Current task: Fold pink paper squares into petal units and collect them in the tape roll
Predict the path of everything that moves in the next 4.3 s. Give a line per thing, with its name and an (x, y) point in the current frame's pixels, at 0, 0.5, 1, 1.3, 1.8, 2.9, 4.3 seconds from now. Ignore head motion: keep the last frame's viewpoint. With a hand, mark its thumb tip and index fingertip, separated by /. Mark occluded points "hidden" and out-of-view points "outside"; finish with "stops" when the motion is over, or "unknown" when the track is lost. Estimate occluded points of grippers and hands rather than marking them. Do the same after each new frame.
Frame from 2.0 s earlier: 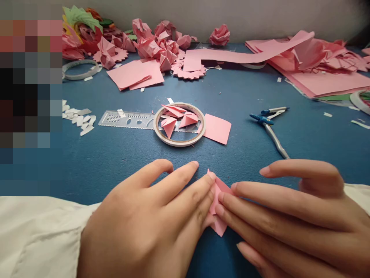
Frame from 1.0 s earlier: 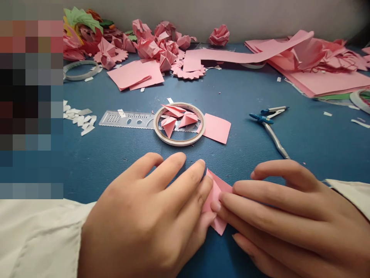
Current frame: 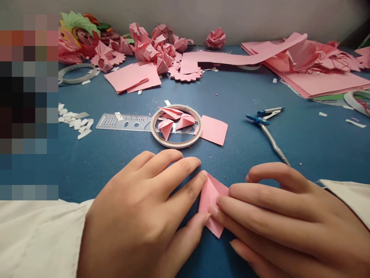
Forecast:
left hand: (206, 191)/(207, 183) (203, 200)/(203, 186) (207, 199)/(205, 178) (214, 208)/(198, 201) (209, 211)/(195, 212) unknown
right hand: (223, 220)/(217, 233) (231, 216)/(218, 229) (226, 217)/(222, 234) (227, 221)/(222, 235) (235, 223)/(224, 239) (244, 199)/(232, 204) (223, 206)/(216, 208)

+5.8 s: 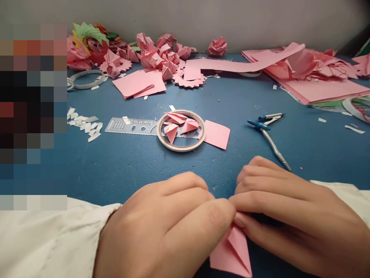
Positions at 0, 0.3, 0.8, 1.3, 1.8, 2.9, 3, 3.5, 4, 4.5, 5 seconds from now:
folded pink paper square: (230, 247) (229, 207) (226, 203) (224, 202) (221, 202) (223, 203) (224, 203) (222, 206) stops
left hand: (233, 234)/(221, 222) (250, 262)/(228, 216) (218, 238)/(212, 223) (221, 206)/(211, 220) (207, 214)/(214, 213) (209, 210)/(213, 203) (208, 216)/(216, 198) (205, 218)/(218, 197) (209, 215)/(216, 205) (203, 228)/(215, 206) (209, 233)/(217, 206)
right hand: (233, 197)/(227, 211) (234, 190)/(238, 217) (241, 189)/(273, 228) (235, 196)/(259, 228) (234, 190)/(254, 222) (233, 203)/(229, 208) (233, 205)/(232, 211) (219, 233)/(225, 217) (220, 222)/(211, 206) (221, 200)/(217, 206) (223, 204)/(215, 206)

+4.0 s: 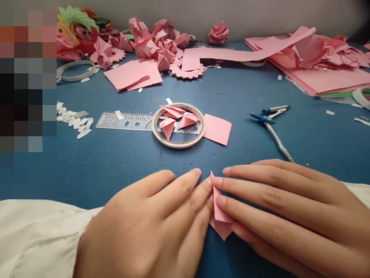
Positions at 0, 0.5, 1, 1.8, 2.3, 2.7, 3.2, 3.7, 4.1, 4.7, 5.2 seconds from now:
left hand: (208, 223)/(215, 206) (200, 237)/(214, 207) (208, 235)/(216, 206) (208, 221)/(216, 203) (206, 220)/(215, 206) (209, 217)/(214, 204) (217, 219)/(217, 208) (218, 206)/(213, 211) (219, 214)/(210, 218) (217, 212)/(203, 231) (217, 216)/(206, 226)
right hand: (220, 226)/(210, 208) (221, 203)/(217, 209) (224, 208)/(214, 208) (238, 205)/(223, 209) (261, 262)/(225, 208) (255, 246)/(223, 207) (229, 217)/(218, 210) (232, 203)/(224, 214) (239, 199)/(221, 200) (241, 190)/(213, 183) (248, 193)/(220, 190)

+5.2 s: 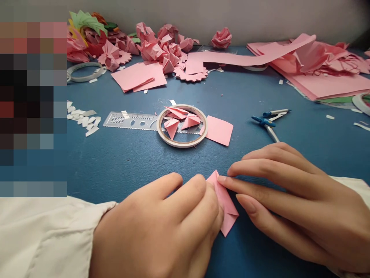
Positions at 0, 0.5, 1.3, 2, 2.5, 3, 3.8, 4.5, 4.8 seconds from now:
left hand: (219, 209)/(207, 221) (220, 211)/(206, 223) (220, 206)/(203, 228) (219, 207)/(205, 225) (221, 207)/(205, 223) (217, 205)/(207, 223) (219, 222)/(217, 199) (214, 223)/(226, 197) (216, 224)/(227, 200)
right hand: (248, 189)/(222, 186) (239, 191)/(227, 201) (241, 185)/(235, 206) (238, 187)/(215, 182) (243, 210)/(234, 225) outside/(233, 223) (250, 221)/(246, 231) (212, 240)/(227, 222) (241, 197)/(229, 218)

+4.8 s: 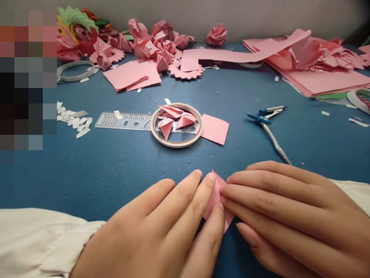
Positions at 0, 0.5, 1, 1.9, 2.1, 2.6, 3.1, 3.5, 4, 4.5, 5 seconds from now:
left hand: (209, 229)/(222, 202) (213, 232)/(223, 205) (229, 252)/(230, 209) (222, 238)/(226, 208) (207, 226)/(221, 207) (200, 229)/(213, 200) (220, 248)/(221, 204) (220, 260)/(221, 208) (192, 232)/(208, 213) (188, 229)/(208, 211) (195, 232)/(213, 206)
right hand: (235, 199)/(224, 221) (232, 195)/(208, 197) (233, 192)/(213, 190) (230, 191)/(207, 177) (231, 191)/(208, 176) (229, 190)/(209, 175) (231, 190)/(211, 176) (225, 209)/(211, 189) (247, 198)/(227, 213) (239, 198)/(226, 219) (243, 217)/(225, 234)

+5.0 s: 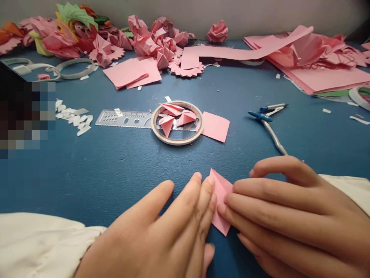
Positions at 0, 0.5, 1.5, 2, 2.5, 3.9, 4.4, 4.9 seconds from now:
folded pink paper square: (220, 202) (220, 202) (219, 202) (218, 201) (220, 201) (225, 225) (228, 213) (217, 229)
left hand: (196, 228)/(214, 203) (199, 233)/(210, 208) (214, 218)/(220, 198) unknown
right hand: (244, 213)/(225, 230) (233, 206)/(232, 235) (227, 257)/(228, 231) (245, 213)/(238, 236) (250, 199)/(248, 233) (236, 240)/(239, 265) (224, 181)/(226, 198) (241, 212)/(210, 208)

